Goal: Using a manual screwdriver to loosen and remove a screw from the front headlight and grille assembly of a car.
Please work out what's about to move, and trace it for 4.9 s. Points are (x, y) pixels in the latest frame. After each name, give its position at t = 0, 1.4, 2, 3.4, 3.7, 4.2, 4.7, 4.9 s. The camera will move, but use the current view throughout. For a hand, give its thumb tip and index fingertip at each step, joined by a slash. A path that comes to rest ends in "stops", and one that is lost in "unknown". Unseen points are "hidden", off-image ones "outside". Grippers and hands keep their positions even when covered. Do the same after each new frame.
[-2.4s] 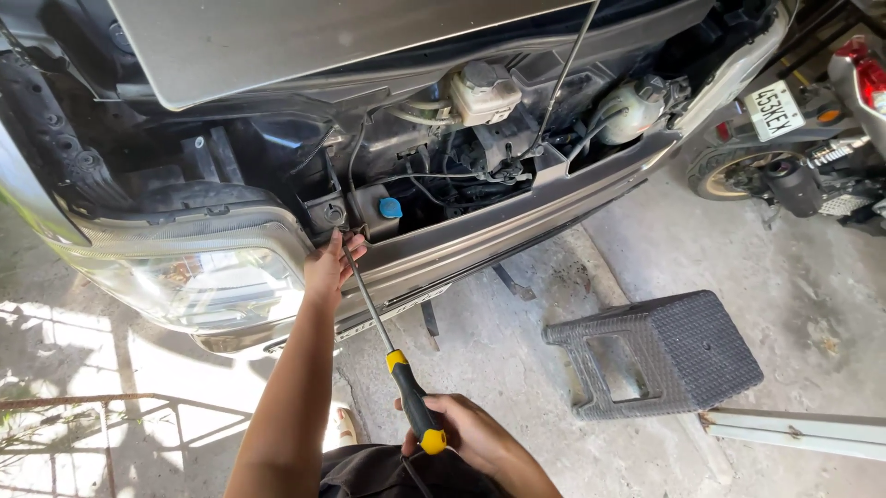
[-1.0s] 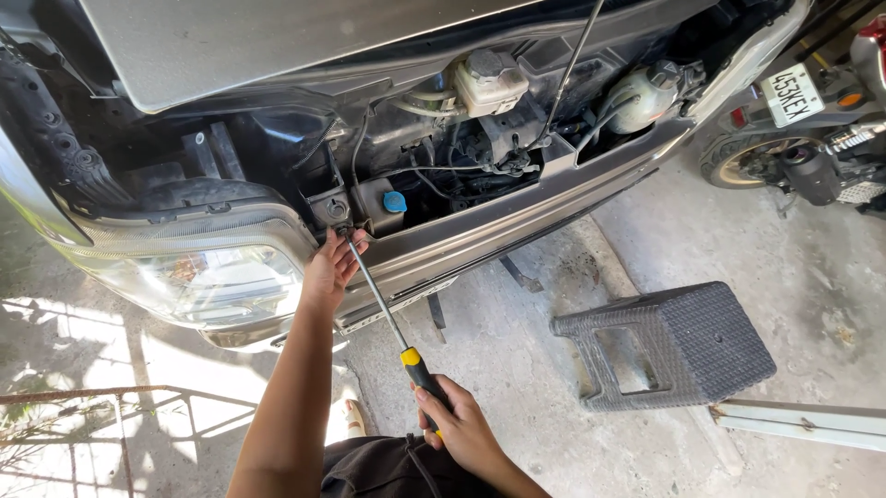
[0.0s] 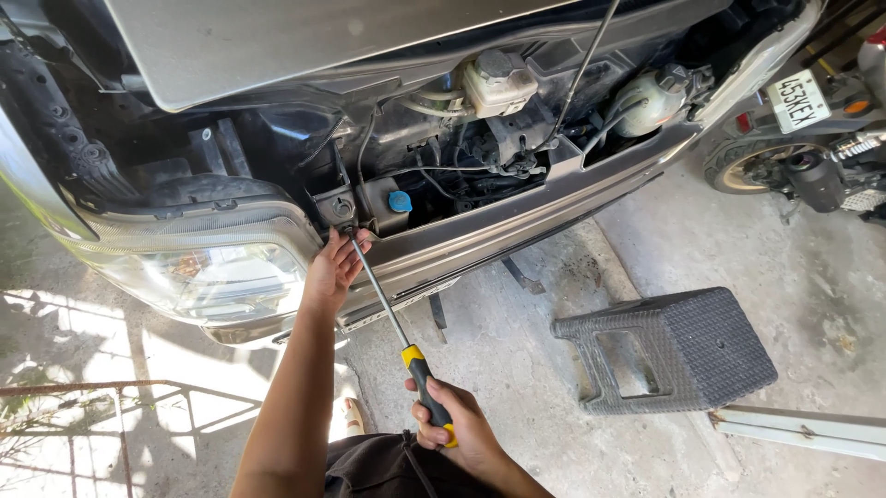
left hand: (333, 230)/(359, 230) (344, 232)/(359, 228) (353, 225)/(350, 234) (338, 235)/(350, 237) (336, 236)/(348, 237) (336, 236)/(349, 238) (349, 231)/(358, 235) (354, 229)/(358, 233)
right hand: (431, 382)/(405, 386) (422, 410)/(421, 395) (428, 403)/(434, 386) (437, 402)/(450, 382) (435, 401)/(452, 378) (437, 394)/(447, 369) (406, 416)/(416, 364) (400, 417)/(408, 395)

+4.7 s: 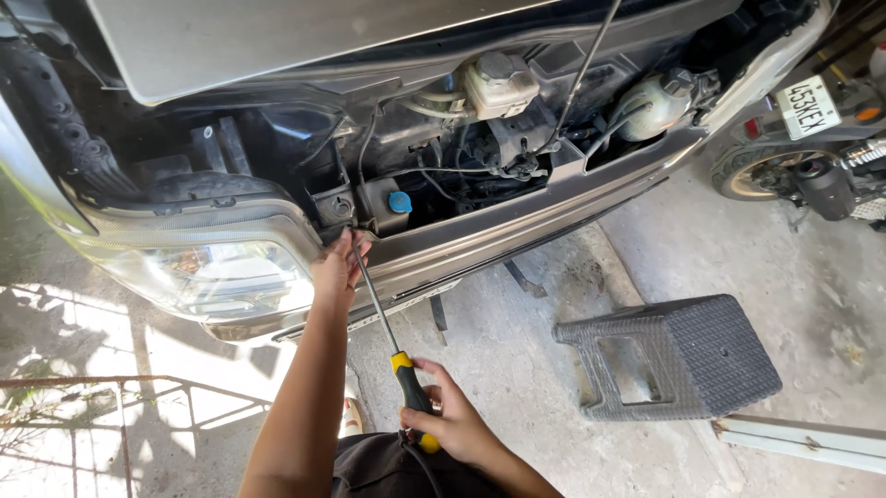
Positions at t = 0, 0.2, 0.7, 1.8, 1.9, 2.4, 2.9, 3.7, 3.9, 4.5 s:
right hand: (399, 415)/(411, 364) (394, 416)/(403, 395) (410, 414)/(411, 392) (409, 413)/(399, 397) (413, 397)/(387, 391) (429, 416)/(396, 378) (410, 424)/(394, 399) (409, 418)/(394, 388) (414, 410)/(398, 384) (413, 415)/(410, 410)

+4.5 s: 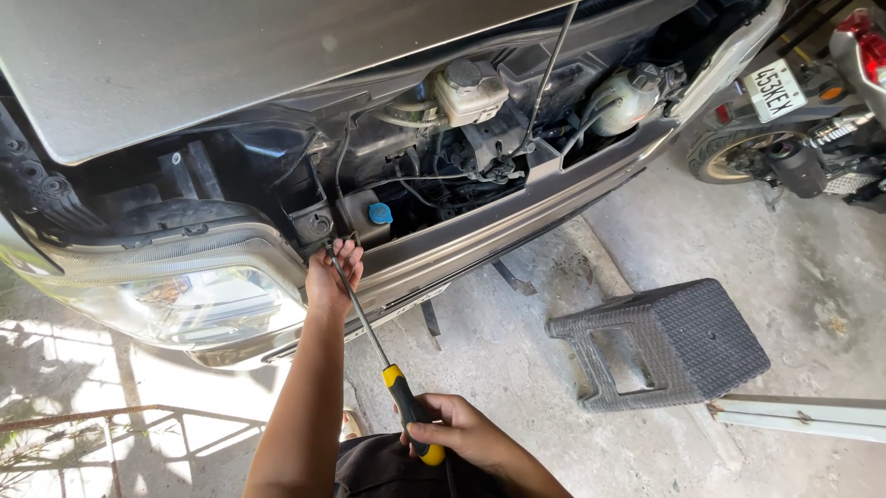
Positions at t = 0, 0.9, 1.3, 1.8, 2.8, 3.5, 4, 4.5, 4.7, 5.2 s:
yellow and black screwdriver: (388, 365) (406, 354) (410, 350) (404, 357) (408, 354) (413, 355) (408, 360) (399, 367) (398, 370) (413, 369)
small metal screw: hidden hidden hidden hidden hidden (325, 284) (325, 300) (320, 296) (323, 298) (330, 303)
left hand: (323, 251)/(340, 242) (325, 247)/(336, 249) (330, 240)/(338, 247) (326, 249)/(338, 245) (320, 256)/(340, 256) (315, 275)/(321, 271) (300, 281)/(312, 295) (296, 283)/(317, 286) (309, 295)/(322, 281) (306, 284)/(321, 294)
right hand: (404, 429)/(402, 424) (444, 386)/(419, 401) (422, 405)/(435, 380) (432, 387)/(418, 392) (434, 388)/(422, 384) (438, 390)/(428, 383) (435, 395)/(421, 390) (428, 404)/(415, 397) (428, 406)/(413, 402) (440, 407)/(425, 407)

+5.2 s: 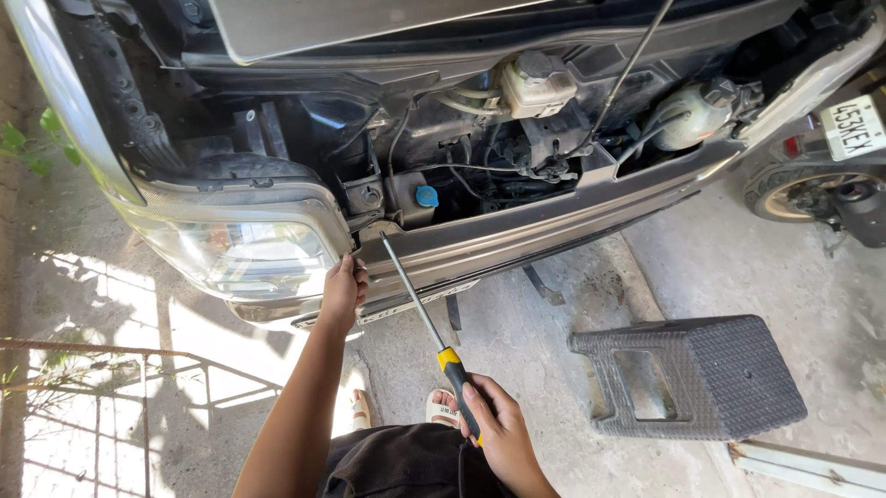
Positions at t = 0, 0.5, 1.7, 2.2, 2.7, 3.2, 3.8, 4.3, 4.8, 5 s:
yellow and black screwdriver: (443, 349) (436, 346) (448, 343) (468, 344) (478, 341) (477, 334) (475, 327) (467, 324) (465, 327) (460, 329)
left hand: (346, 255)/(360, 267) (353, 265)/(367, 265) (293, 288)/(307, 287) (330, 287)/(327, 296) (363, 276)/(361, 283) (376, 254)/(369, 265) (383, 234)/(371, 252) (377, 213)/(376, 227) (371, 211)/(372, 221) (366, 219)/(369, 223)
right hand: (466, 388)/(450, 387) (456, 380)/(445, 378) (472, 375)/(456, 390) (489, 374)/(475, 395) (496, 375)/(482, 387) (492, 367)/(479, 376) (490, 361)/(476, 367) (482, 359)/(468, 362) (480, 363)/(466, 364) (475, 364)/(461, 365)

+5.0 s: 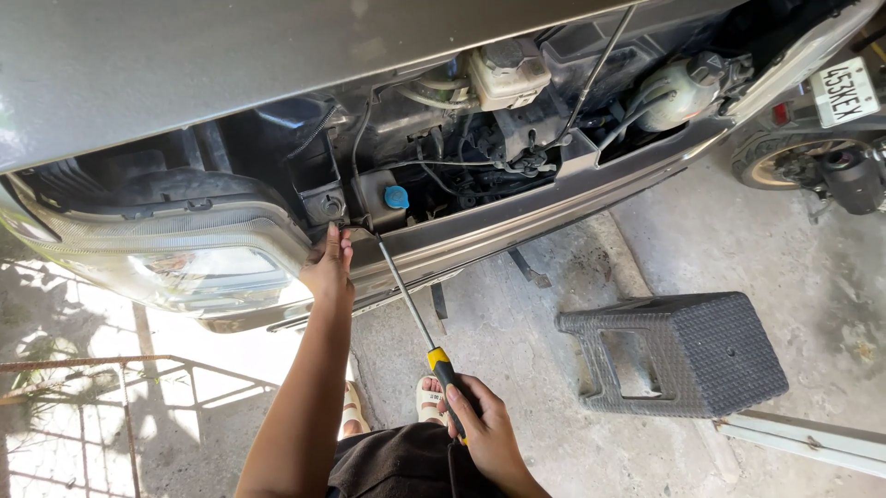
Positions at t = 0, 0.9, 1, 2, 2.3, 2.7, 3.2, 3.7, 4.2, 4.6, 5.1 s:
yellow and black screwdriver: (433, 349) (416, 362) (418, 359) (396, 359) (390, 360) (376, 363) (378, 363) (371, 363) (369, 361) (384, 351) (377, 353)
left hand: (333, 226)/(338, 230) (341, 230)/(346, 231) (337, 230)/(340, 231) (339, 229)/(345, 230) (340, 232)/(348, 231) (339, 230)/(347, 234) (351, 238)/(363, 231) (347, 235)/(365, 236) (348, 241)/(363, 246) (349, 242)/(356, 250) (349, 237)/(356, 253)
right hand: (449, 387)/(436, 386) (435, 409)/(425, 393) (437, 408)/(428, 393) (416, 394)/(383, 394) (386, 416)/(405, 382) (387, 440)/(360, 399) (390, 437)/(372, 409) (348, 436)/(365, 446) (344, 450)/(373, 439) (423, 459)/(378, 402) (391, 426)/(364, 444)

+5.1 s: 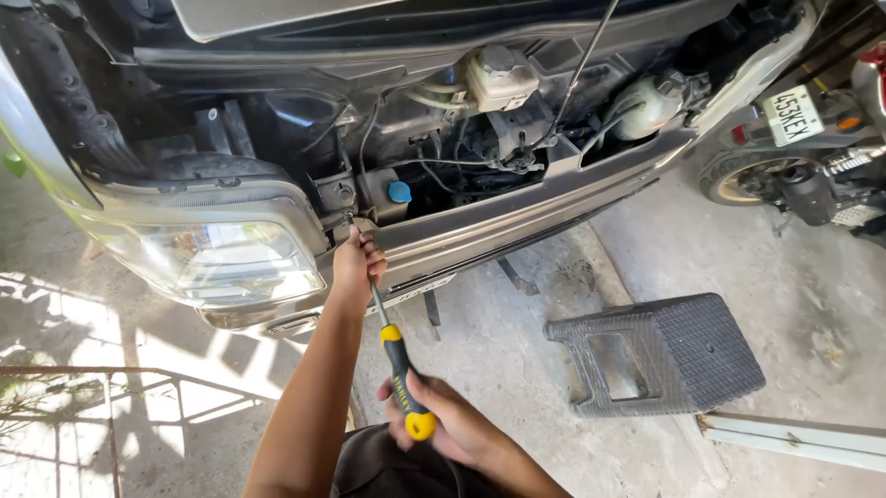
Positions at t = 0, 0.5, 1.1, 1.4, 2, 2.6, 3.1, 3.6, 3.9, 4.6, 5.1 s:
left hand: (355, 227)/(363, 241) (353, 229)/(372, 234) (358, 235)/(378, 238) (354, 235)/(373, 238) (354, 238)/(369, 238) (354, 236)/(371, 233) (354, 233)/(377, 227) (367, 238)/(376, 241) (354, 241)/(373, 231) (354, 239)/(378, 234) (356, 235)/(384, 231)
right hand: (409, 377)/(383, 399) (398, 390)/(408, 380) (399, 407)/(411, 374) (444, 376)/(400, 374) (424, 383)/(386, 385) (429, 369)/(397, 395) (425, 376)/(418, 398) (408, 367)/(398, 385) (424, 388)/(377, 368) (425, 401)/(377, 361) (418, 367)/(382, 373)

